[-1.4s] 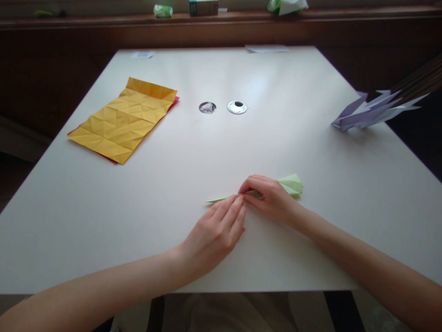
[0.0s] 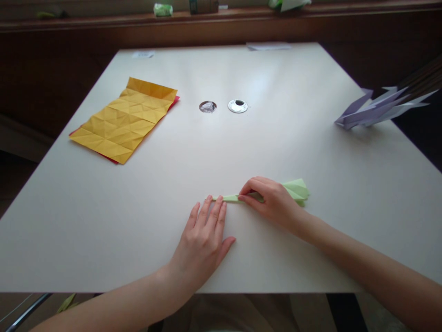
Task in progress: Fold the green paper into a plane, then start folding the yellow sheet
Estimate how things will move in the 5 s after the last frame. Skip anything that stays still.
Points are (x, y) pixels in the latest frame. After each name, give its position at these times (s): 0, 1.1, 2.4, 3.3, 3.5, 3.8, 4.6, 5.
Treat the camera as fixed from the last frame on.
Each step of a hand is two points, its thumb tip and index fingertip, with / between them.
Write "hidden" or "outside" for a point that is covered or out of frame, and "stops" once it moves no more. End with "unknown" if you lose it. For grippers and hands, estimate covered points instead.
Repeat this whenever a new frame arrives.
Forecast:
light green paper airplane: (258, 196) (260, 195) (259, 195) (257, 190) (251, 191) (255, 186) (254, 192) (260, 190)
left hand: (232, 234)/(226, 205) (226, 207)/(233, 203) (243, 201)/(251, 203) (238, 200)/(245, 201) (239, 201)/(245, 199) (243, 206)/(246, 197) (246, 228)/(247, 197) (252, 211)/(257, 193)
right hand: (242, 195)/(245, 199) (258, 194)/(259, 197) (268, 190)/(269, 192) (274, 178)/(273, 179) (261, 184)/(254, 188) (254, 201)/(243, 195) (276, 201)/(258, 192) (278, 201)/(263, 192)

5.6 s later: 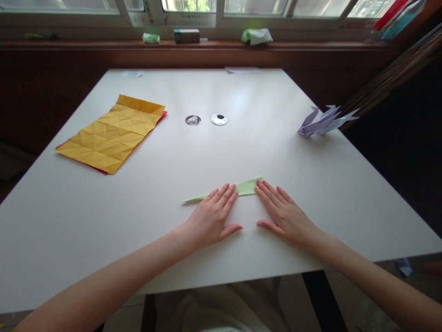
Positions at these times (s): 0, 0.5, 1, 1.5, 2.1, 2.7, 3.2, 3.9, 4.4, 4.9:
light green paper airplane: (240, 189) (234, 190) (230, 193) (226, 194) (222, 195) (229, 229) (230, 239) (229, 242) stops
left hand: (243, 228)/(239, 194) (239, 223)/(238, 193) (227, 224)/(229, 194) (209, 217)/(213, 194) (197, 195)/(197, 195) (206, 186)/(207, 186) (207, 192)/(204, 196) (202, 188)/(197, 198) (199, 187)/(198, 195) (198, 189)/(195, 197)
right hand: (255, 221)/(253, 188) (229, 218)/(229, 183) (230, 219)/(229, 185) unknown

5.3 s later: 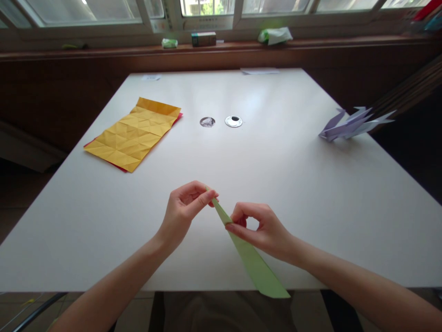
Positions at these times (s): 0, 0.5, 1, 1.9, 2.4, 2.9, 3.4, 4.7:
light green paper airplane: (247, 252) (247, 254) (247, 255) (245, 240) (236, 229) (246, 247) (221, 208) (194, 176)
left hand: (216, 191)/(215, 199) (215, 193)/(214, 199) (213, 189)/(215, 199) (220, 191)/(218, 204) (210, 184)/(201, 206) (228, 199)/(213, 220) (211, 183)/(196, 205) (186, 167)/(176, 190)
right hand: (228, 227)/(237, 232) (229, 231)/(239, 236) (228, 231)/(238, 236) (229, 218)/(235, 226) (228, 218)/(239, 229) (229, 223)/(248, 233) (230, 214)/(242, 226) (228, 231)/(232, 232)

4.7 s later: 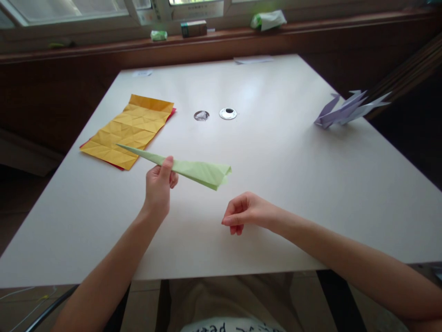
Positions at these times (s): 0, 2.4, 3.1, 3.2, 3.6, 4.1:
light green paper airplane: (188, 169) (271, 181) (256, 160) (255, 162) (240, 162) (249, 193)
left hand: (179, 159)/(170, 183) (210, 180)/(211, 176) (229, 204)/(238, 190) (229, 203)/(238, 191) (220, 188)/(224, 193) (219, 193)/(221, 190)
right hand: (223, 219)/(227, 220) (244, 183)/(250, 182) (233, 188)/(233, 189) (229, 192)/(229, 193) (230, 189)/(233, 197) (229, 194)/(231, 199)

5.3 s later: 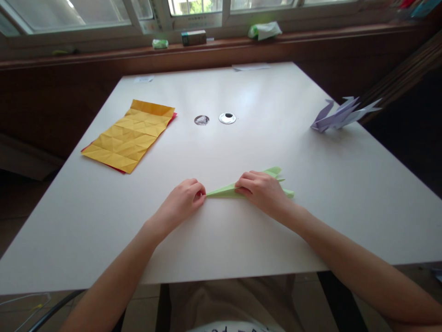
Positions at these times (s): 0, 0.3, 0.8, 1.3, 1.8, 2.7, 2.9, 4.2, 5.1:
light green paper airplane: (243, 188) (243, 188) (242, 188) (242, 188) (229, 171) (222, 167) (242, 198) (217, 229) (198, 240)
left hand: (203, 194)/(205, 199) (200, 195)/(202, 200) (201, 195)/(202, 200) (201, 195)/(200, 194) (209, 194)/(208, 199) (205, 193)/(204, 197) (199, 192)/(208, 191) (205, 186)/(209, 190) (217, 198)/(218, 199)
right hand: (238, 187)/(239, 192) (238, 186)/(239, 192) (239, 187)/(239, 193) (241, 185)/(240, 193) (223, 208)/(217, 199) (240, 170)/(243, 153) (258, 154)/(257, 146) (231, 233)/(231, 210) (228, 202)/(222, 201)

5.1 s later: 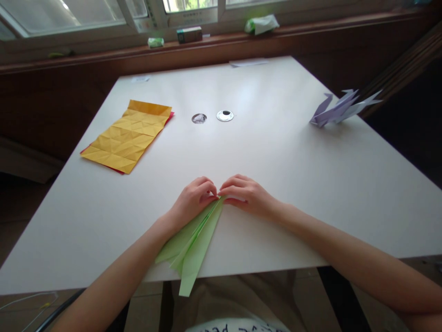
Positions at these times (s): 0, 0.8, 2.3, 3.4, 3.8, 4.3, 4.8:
light green paper airplane: (196, 238) (210, 192) (242, 160) (237, 170) (235, 180) (234, 181) (231, 189)
left hand: (215, 196)/(216, 197) (203, 190)/(206, 186) (214, 192)/(215, 171) (203, 189)/(220, 180) (218, 197)/(222, 188) (219, 198)/(223, 195) (216, 196)/(221, 198)
right hand: (226, 199)/(220, 198) (235, 184)/(232, 188) (228, 194)/(230, 194) (248, 169)/(243, 173) (245, 173)/(242, 178) (242, 177)/(239, 181) (239, 184)/(238, 184)

